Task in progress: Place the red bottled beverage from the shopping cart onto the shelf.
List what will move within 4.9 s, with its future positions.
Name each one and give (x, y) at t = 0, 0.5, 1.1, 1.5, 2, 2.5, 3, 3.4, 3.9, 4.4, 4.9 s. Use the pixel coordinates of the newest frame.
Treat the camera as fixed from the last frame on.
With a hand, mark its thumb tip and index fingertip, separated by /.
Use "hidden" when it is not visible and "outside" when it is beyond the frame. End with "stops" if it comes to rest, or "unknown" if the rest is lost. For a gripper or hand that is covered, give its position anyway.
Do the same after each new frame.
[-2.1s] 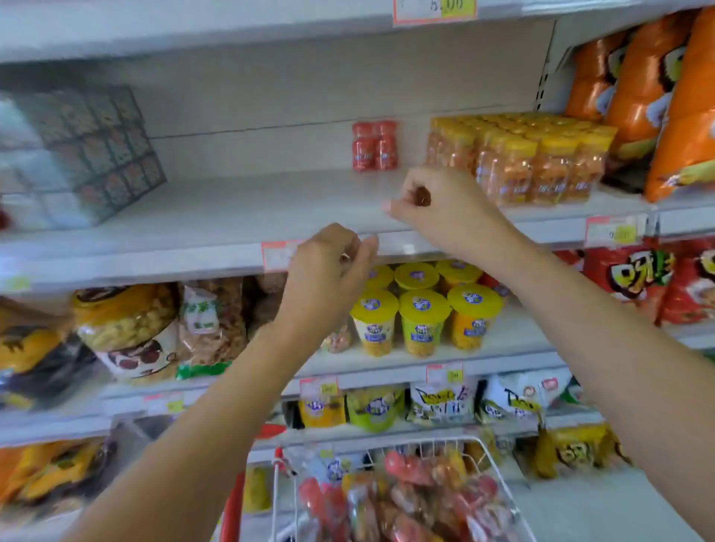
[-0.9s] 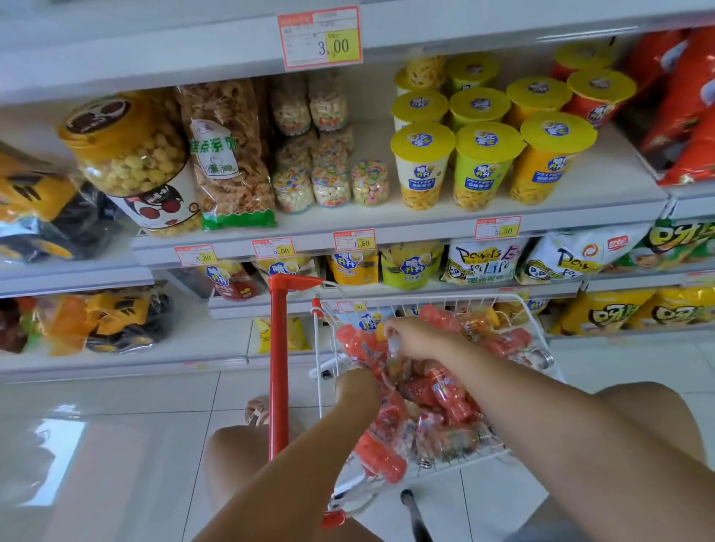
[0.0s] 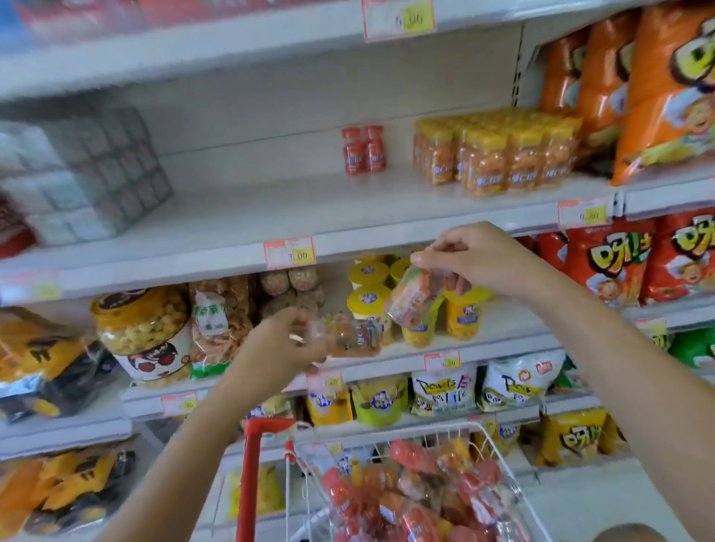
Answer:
clear candy bottle with white cap: (346, 336) (329, 184) (359, 176) (361, 175) (370, 161) (375, 159) (381, 154) (403, 149) stops
clear candy bottle with white cap: (413, 295) (391, 165) (393, 167) (391, 162) (401, 151) (400, 146) (401, 140) hidden hidden hidden hidden
left hand: (333, 339)/(321, 329) (317, 166)/(309, 158) (371, 185)/(361, 168) (371, 186)/(364, 169) (374, 175)/(374, 162) (380, 171)/(375, 154) (387, 166)/(376, 156) (407, 164)/(394, 161) (411, 161)/(395, 160) (393, 167)/(389, 190) (361, 447)/(353, 456)
right hand: (409, 257)/(423, 268) (384, 153)/(383, 134) (373, 154)/(389, 139) (389, 155)/(379, 131) (409, 132)/(396, 127) (405, 122)/(398, 121) (406, 117)/(398, 114) (431, 103)/(429, 106) (431, 117)/(438, 126) (424, 138)/(424, 144) (422, 420)/(442, 423)

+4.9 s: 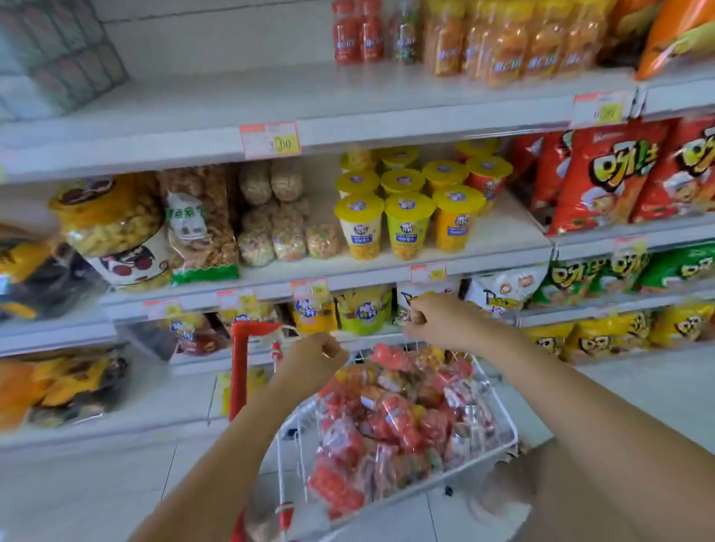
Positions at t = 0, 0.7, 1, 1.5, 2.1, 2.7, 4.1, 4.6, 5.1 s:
orange bottle with yellow cap: hidden (356, 375) (357, 374) (355, 280) (367, 34) (390, 52) (452, 39) (445, 44) (459, 32)
orange bottle with yellow cap: hidden hidden hidden (423, 277) (437, 45) (449, 56) (474, 61) (468, 56) (468, 56)
left hand: (346, 351)/(338, 359) (344, 383)/(337, 376) (349, 375)/(337, 376) (364, 280)/(352, 265) (371, 7)/outside (397, 58)/(392, 35) (446, 75)/(449, 49) (442, 81)/(442, 66) (461, 65)/(441, 48)
right hand: (406, 326)/(425, 329) (412, 407)/(412, 396) (399, 389)/(413, 387) (446, 284)/(437, 263) (429, 19)/outside (455, 38)/(428, 23) (476, 32)/(468, 6) (468, 34)/(461, 5) outside

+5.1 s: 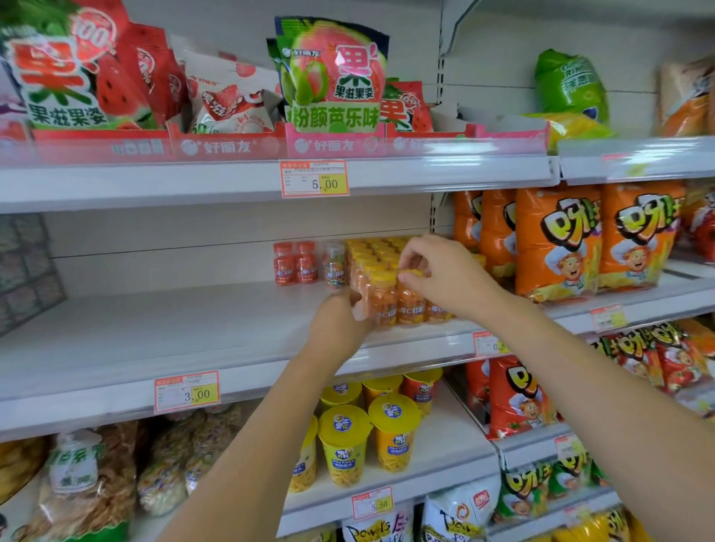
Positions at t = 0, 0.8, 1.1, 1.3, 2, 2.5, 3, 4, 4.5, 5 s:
red bottle with red cap: hidden hidden hidden hidden outside (261, 361) (282, 296) (289, 273) (290, 274) (289, 263)
red bottle with red cap: hidden hidden hidden outside outside (352, 345) (334, 284) (314, 270) (313, 269) (312, 260)
left hand: (376, 314)/(360, 297) outside outside outside outside (254, 347)/(257, 386) (285, 293)/(267, 276) (292, 285)/(275, 285) (285, 294)/(268, 287) (259, 411)/(239, 446)
right hand: (400, 277)/(400, 268) outside outside outside outside (336, 367)/(342, 330) (334, 281)/(316, 266) (332, 264)/(324, 270) (313, 275)/(324, 267) (292, 356)/(302, 356)

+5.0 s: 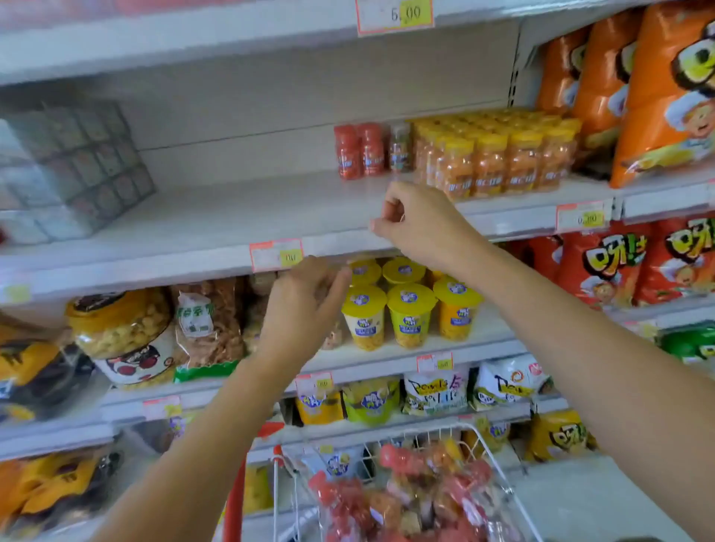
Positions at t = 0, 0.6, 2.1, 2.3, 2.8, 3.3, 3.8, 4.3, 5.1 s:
red bottle with red cap: hidden hidden (315, 235) (325, 192) (343, 176) (342, 180) (342, 176) (352, 168) (350, 157)
red bottle with red cap: hidden hidden (397, 233) (399, 177) (374, 174) (372, 175) (371, 171) (378, 164) (376, 154)
left hand: (346, 266)/(330, 294) outside/(349, 537) (321, 235)/(296, 220) (337, 192)/(316, 172) (359, 167)/(338, 164) (342, 183)/(354, 161) (361, 187)/(345, 185) (368, 179)/(344, 174) (349, 198)/(344, 216)
right hand: (371, 220)/(382, 218) (437, 492)/(424, 477) (416, 256)/(402, 213) (418, 173)/(386, 157) (376, 152)/(352, 149) (358, 194)/(360, 175) (360, 193)/(371, 181) (379, 170)/(383, 172) (368, 175)/(376, 175)

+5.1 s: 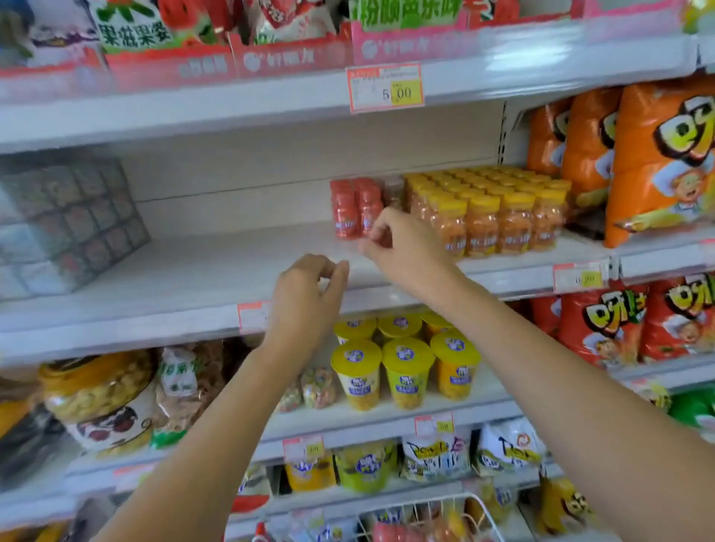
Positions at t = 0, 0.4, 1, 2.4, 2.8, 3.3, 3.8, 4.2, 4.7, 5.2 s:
clear candy bottle with white cap: hidden hidden hidden (296, 476) (314, 251) (354, 222) (377, 225) (393, 217) (391, 215) hidden
clear candy bottle with white cap: hidden hidden hidden (396, 489) (412, 285) (391, 240) (399, 242) (409, 237) (410, 231) (405, 225)
left hand: (341, 262)/(337, 280) (357, 538)/outside outside (297, 467)/(311, 461) (322, 254)/(322, 245) (364, 219)/(356, 217) (383, 241)/(382, 225) (389, 237)/(386, 232) (387, 221)/(387, 232) (378, 228)/(374, 230)
right hand: (361, 239)/(369, 239) (410, 480)/(422, 471) outside (401, 499)/(403, 481) (426, 288)/(415, 267) (395, 221)/(381, 216) (398, 228)/(387, 203) (408, 222)/(404, 201) (407, 221)/(395, 195) (399, 213)/(394, 192)

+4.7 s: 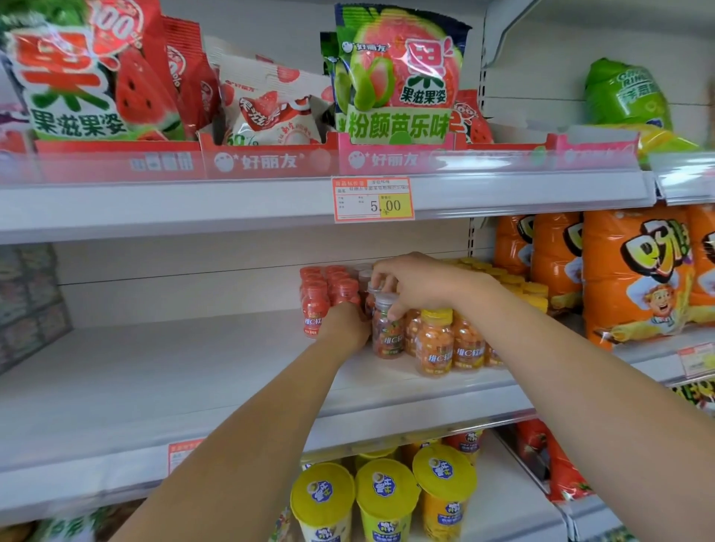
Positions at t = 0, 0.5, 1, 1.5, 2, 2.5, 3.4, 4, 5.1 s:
clear candy bottle with white cap: (388, 325) (380, 316) (379, 311) (381, 326) stops
red bottle with red cap: hidden hidden hidden hidden hidden hidden outside (281, 332) (305, 340)
red bottle with red cap: hidden hidden hidden hidden hidden outside outside (361, 334) (341, 336)
left hand: (363, 315)/(363, 326) (353, 320)/(347, 322) (388, 338)/(369, 331) (347, 440)/(340, 455) outside outside outside (300, 351)/(287, 334) (319, 354)/(301, 331)
right hand: (387, 321)/(373, 290) (377, 308)/(370, 283) (375, 307)/(370, 280) (371, 421)/(390, 416) outside outside outside (346, 316)/(353, 294) (342, 330)/(321, 304)

